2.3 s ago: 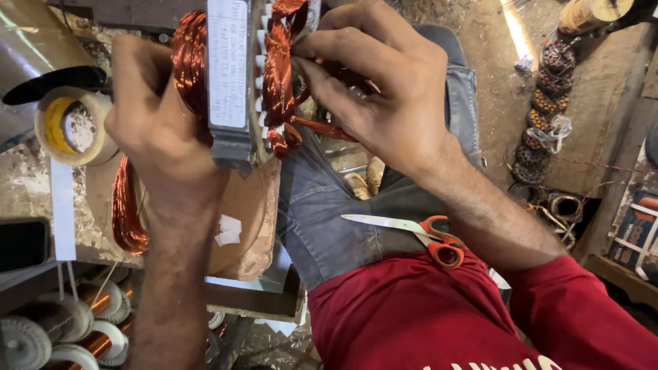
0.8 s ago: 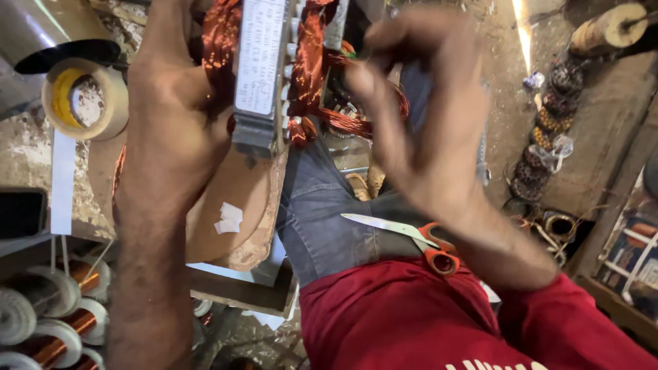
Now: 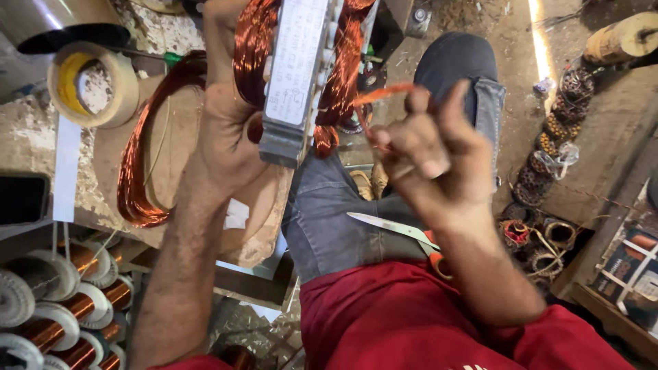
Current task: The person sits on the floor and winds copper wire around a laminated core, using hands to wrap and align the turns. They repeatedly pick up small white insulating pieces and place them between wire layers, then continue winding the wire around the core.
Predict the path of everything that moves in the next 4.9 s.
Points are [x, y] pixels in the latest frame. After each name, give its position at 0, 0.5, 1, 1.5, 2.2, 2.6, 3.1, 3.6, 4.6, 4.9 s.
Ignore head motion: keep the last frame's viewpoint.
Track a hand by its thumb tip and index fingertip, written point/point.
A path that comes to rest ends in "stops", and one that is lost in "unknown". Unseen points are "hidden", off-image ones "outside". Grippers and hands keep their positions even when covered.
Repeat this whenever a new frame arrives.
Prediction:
laminated stator core with copper coils: [295, 67] [309, 62] [323, 41] [333, 28] [329, 28] [313, 42] [288, 98] stops
small white insulating piece: hidden hidden hidden hidden hidden hidden hidden [215, 249] [401, 186] [395, 183]
left hand: [307, 112]/[319, 86] [312, 99]/[323, 90] [289, 81]/[289, 65] [285, 80]/[299, 39] [288, 73]/[298, 47] [269, 92]/[276, 80] [196, 214]/[175, 205] [220, 259]/[206, 259] [397, 197]/[390, 178] [390, 195]/[384, 176]
right hand: [472, 85]/[414, 102] [366, 85]/[389, 38] [351, 102]/[363, 56] [361, 109]/[365, 86] [362, 115]/[372, 92] [357, 106]/[355, 92] [413, 200]/[411, 186] [426, 259]/[428, 228] [409, 291]/[409, 247] [408, 282]/[417, 252]

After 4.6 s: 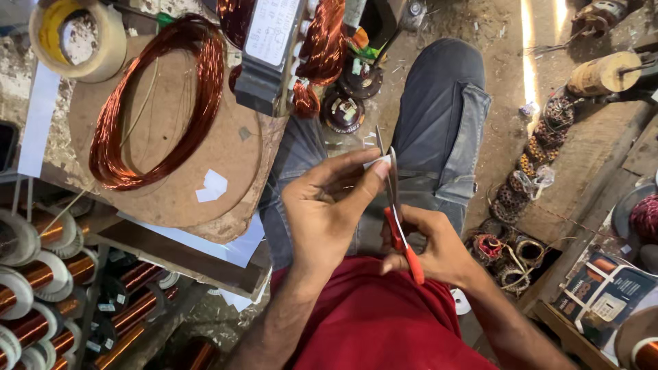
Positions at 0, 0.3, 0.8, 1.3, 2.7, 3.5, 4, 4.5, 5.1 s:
laminated stator core with copper coils: [276, 41] [276, 41] [276, 41] [276, 41] [311, 22] [311, 39] outside [299, 24] [317, 23]
orange-handled scissors: [395, 208] [393, 208] [400, 240] [410, 229] stops
small white insulating piece: [383, 161] [378, 159] [380, 172] [392, 191] hidden hidden hidden hidden hidden
left hand: [378, 172]/[374, 152] [372, 169]/[368, 151] [371, 177]/[376, 163] [379, 195]/[382, 178] [266, 20]/outside [271, 33]/[252, 12] [261, 1]/outside [283, 19]/outside [279, 24]/outside
right hand: [381, 272]/[387, 230] [381, 263]/[394, 236] [419, 246]/[406, 221] [401, 203]/[402, 181] [365, 95]/[374, 65] [364, 124]/[358, 101] [406, 66]/[415, 28] [383, 56]/[386, 34] [386, 36]/[389, 17]

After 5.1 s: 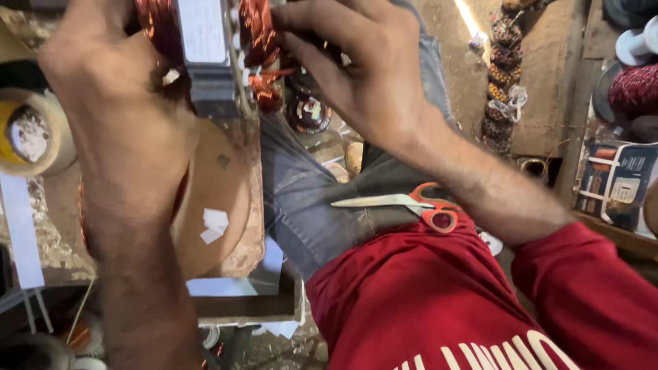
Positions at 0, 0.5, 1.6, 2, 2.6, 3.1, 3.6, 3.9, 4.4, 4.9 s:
laminated stator core with copper coils: [211, 41] [210, 41] [190, 4] [198, 22] outside outside outside outside outside [263, 6]
left hand: [188, 55]/[194, 18] [194, 62]/[209, 21] [197, 23]/outside [196, 33]/outside outside outside outside outside outside [186, 10]/outside
right hand: [293, 29]/[284, 10] [297, 31]/[290, 9] [285, 13]/outside [273, 27]/outside [301, 16]/[296, 2] [321, 1]/outside outside unknown

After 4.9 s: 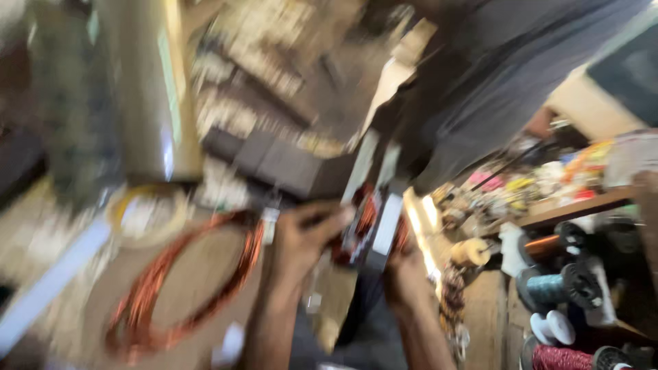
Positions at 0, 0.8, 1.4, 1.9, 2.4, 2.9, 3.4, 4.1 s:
laminated stator core with copper coils: [375, 228] [361, 224] stops
orange-handled scissors: hidden outside outside [436, 361] [421, 357] hidden hidden hidden
small white insulating piece: hidden outside [322, 345] [424, 311] [413, 303] [414, 312] [414, 319] [408, 311]
left hand: [345, 217]/[347, 209] outside [362, 346]/[357, 334] [428, 316]/[423, 302] [415, 307]/[412, 292] [411, 325]/[413, 316] [408, 322]/[408, 309] [397, 313]/[396, 306]
right hand: [380, 245]/[386, 215] outside outside outside outside outside/[407, 360] [427, 326]/[425, 314] [415, 316]/[415, 307]

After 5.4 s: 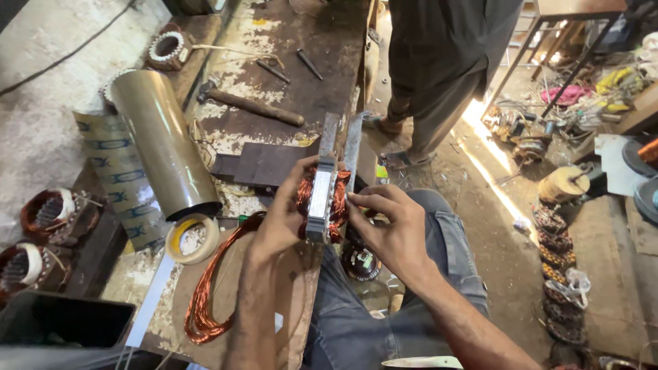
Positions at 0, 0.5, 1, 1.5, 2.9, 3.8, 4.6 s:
laminated stator core with copper coils: [322, 198] [323, 204] [326, 206] [321, 205] [327, 196] [336, 190] [344, 197]
metal vise handle: [378, 202] [378, 202] [378, 202] [378, 202] [378, 202] [389, 201] [397, 202]
left hand: [331, 233]/[324, 159] [332, 231]/[327, 165] [336, 233]/[325, 166] [306, 206]/[300, 175] [312, 209]/[316, 197] [345, 222]/[320, 195] [352, 230]/[334, 203]
right hand: [352, 209]/[353, 194] [351, 218]/[353, 205] [352, 215]/[351, 199] [351, 207]/[349, 200] [412, 185]/[399, 200] [393, 193]/[383, 185] [390, 191]/[383, 186]

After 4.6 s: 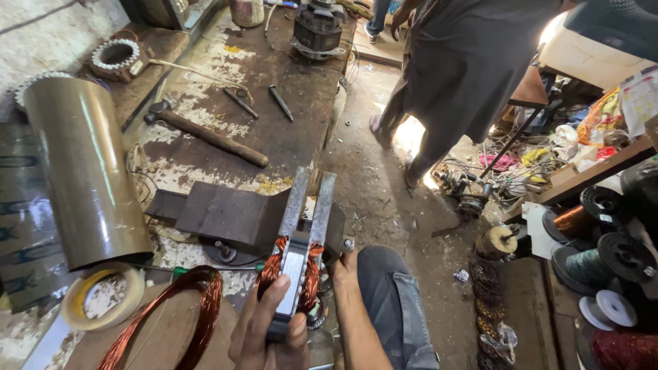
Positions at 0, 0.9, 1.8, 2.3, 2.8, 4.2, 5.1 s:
laminated stator core with copper coils: [291, 283] [285, 294] [263, 241] [275, 206] [273, 203] [294, 212] [299, 211]
metal vise handle: [349, 246] [346, 231] [325, 259] [345, 235] [347, 251] [323, 246] hidden
left hand: [300, 314]/[280, 278] [294, 315]/[273, 283] [266, 220]/[260, 205] [296, 180]/[288, 185] [294, 181]/[286, 186] [252, 247]/[218, 197] [265, 243]/[236, 233]
right hand: [341, 230]/[334, 224] [329, 248]/[314, 249] [349, 247]/[336, 255] [335, 169]/[335, 171] [344, 248]/[329, 253] [350, 245]/[348, 229] [326, 248]/[316, 238]

